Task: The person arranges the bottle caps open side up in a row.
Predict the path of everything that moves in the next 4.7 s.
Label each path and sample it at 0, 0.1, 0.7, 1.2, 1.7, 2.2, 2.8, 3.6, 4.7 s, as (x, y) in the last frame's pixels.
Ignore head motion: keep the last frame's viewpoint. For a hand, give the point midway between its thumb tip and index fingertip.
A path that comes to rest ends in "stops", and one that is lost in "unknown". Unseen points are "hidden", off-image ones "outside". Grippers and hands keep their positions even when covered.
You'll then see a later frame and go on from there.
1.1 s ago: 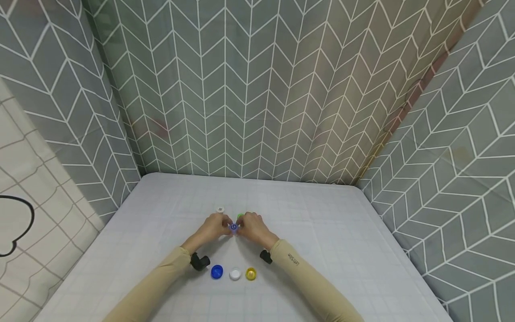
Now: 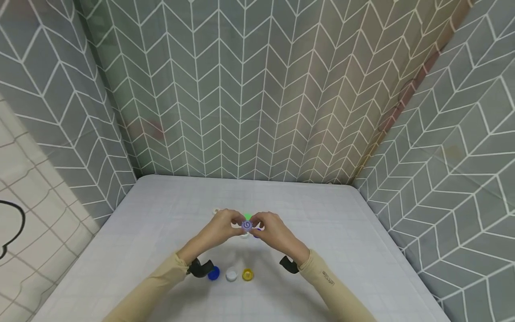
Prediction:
translucent light blue bottle cap: (246, 225) (250, 226) (263, 237) (268, 245) (268, 243) (271, 240) (267, 237) (266, 254) (263, 271)
left hand: (244, 230) (247, 232) (261, 243) (265, 251) (265, 248) (267, 244) (265, 242) (264, 260) (262, 278)
right hand: (246, 231) (249, 231) (263, 242) (266, 250) (267, 247) (268, 244) (267, 240) (266, 258) (263, 277)

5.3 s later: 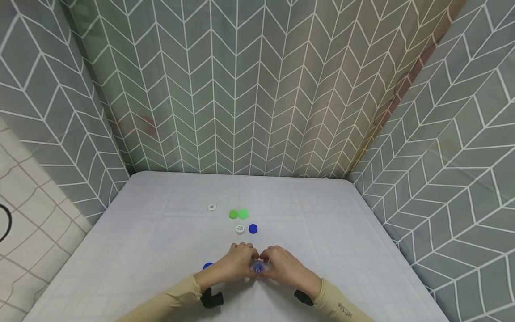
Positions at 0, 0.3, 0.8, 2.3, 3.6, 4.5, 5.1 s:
white bottle cap with printed top: (240, 229) (240, 229) hidden (240, 230) (246, 224) (272, 229) (278, 232)
left hand: (258, 273) (255, 262) (243, 242) (234, 235) (242, 229) (269, 233) (275, 238)
right hand: (257, 270) (255, 260) (246, 243) (240, 233) (245, 229) (272, 233) (280, 237)

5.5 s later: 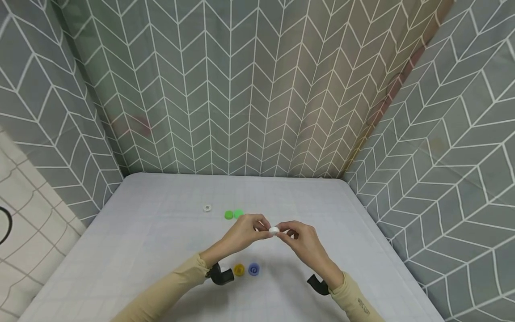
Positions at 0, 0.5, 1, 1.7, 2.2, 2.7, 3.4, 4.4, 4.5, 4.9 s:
white bottle cap with printed top: (274, 231) (272, 232) (272, 231) (274, 235) (272, 253) (269, 263) (268, 266) stops
left hand: (270, 235) (271, 235) (272, 235) (272, 241) (270, 258) (268, 269) (267, 274) (264, 260) (262, 257) (251, 238)
right hand: (275, 234) (273, 236) (273, 234) (274, 241) (273, 257) (270, 268) (270, 273) (266, 259) (266, 256) (262, 241)

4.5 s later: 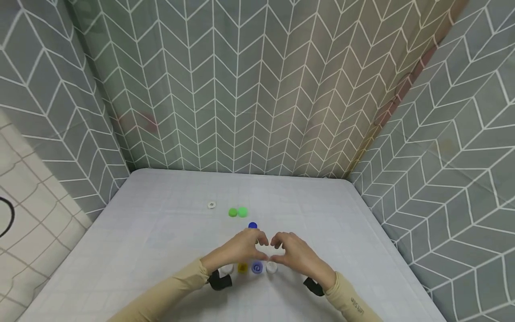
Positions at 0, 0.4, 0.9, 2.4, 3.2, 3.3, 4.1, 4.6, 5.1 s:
dark blue bottle cap: (253, 225) (253, 225) (253, 225) (252, 226) (255, 224) (256, 223) (271, 221) (286, 228) (293, 233)
left hand: (266, 256) (255, 237) (249, 228) (248, 232) (251, 229) (252, 229) (270, 227) (284, 234) (290, 238)
right hand: (270, 254) (266, 240) (259, 229) (252, 230) (255, 228) (255, 227) (270, 225) (284, 232) (291, 236)

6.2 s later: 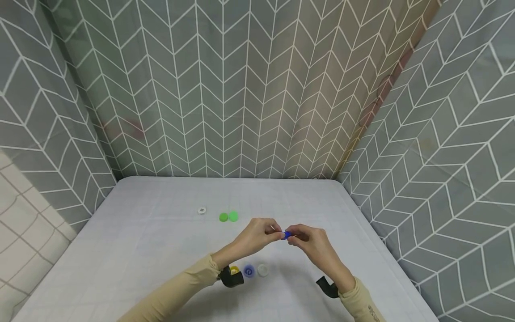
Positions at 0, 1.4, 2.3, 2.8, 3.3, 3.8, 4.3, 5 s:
dark blue bottle cap: (287, 234) (282, 240) (275, 267) stops
left hand: (282, 239) (281, 245) (273, 273) (274, 275) (271, 269) (254, 253) (226, 235) (211, 224)
right hand: (286, 238) (282, 245) (277, 273) (276, 275) (272, 268) (261, 249) (239, 236) (220, 226)

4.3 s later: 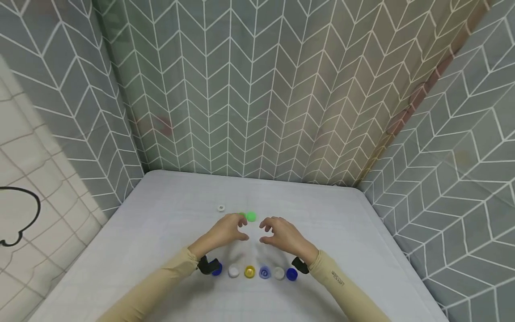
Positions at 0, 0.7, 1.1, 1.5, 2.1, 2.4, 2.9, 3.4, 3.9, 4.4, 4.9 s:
green bottle cap: (242, 216) (242, 216) (242, 216) (241, 217) (241, 217) (241, 217) (241, 218) (250, 214) (265, 214) (289, 225) (313, 239)
left hand: (245, 234) (230, 222) (235, 220) (238, 221) (237, 222) (237, 222) (238, 222) (248, 219) (264, 218) (288, 230) (312, 245)
right hand: (258, 236) (239, 224) (241, 220) (241, 220) (240, 220) (240, 220) (240, 220) (249, 218) (264, 218) (288, 230) (313, 244)

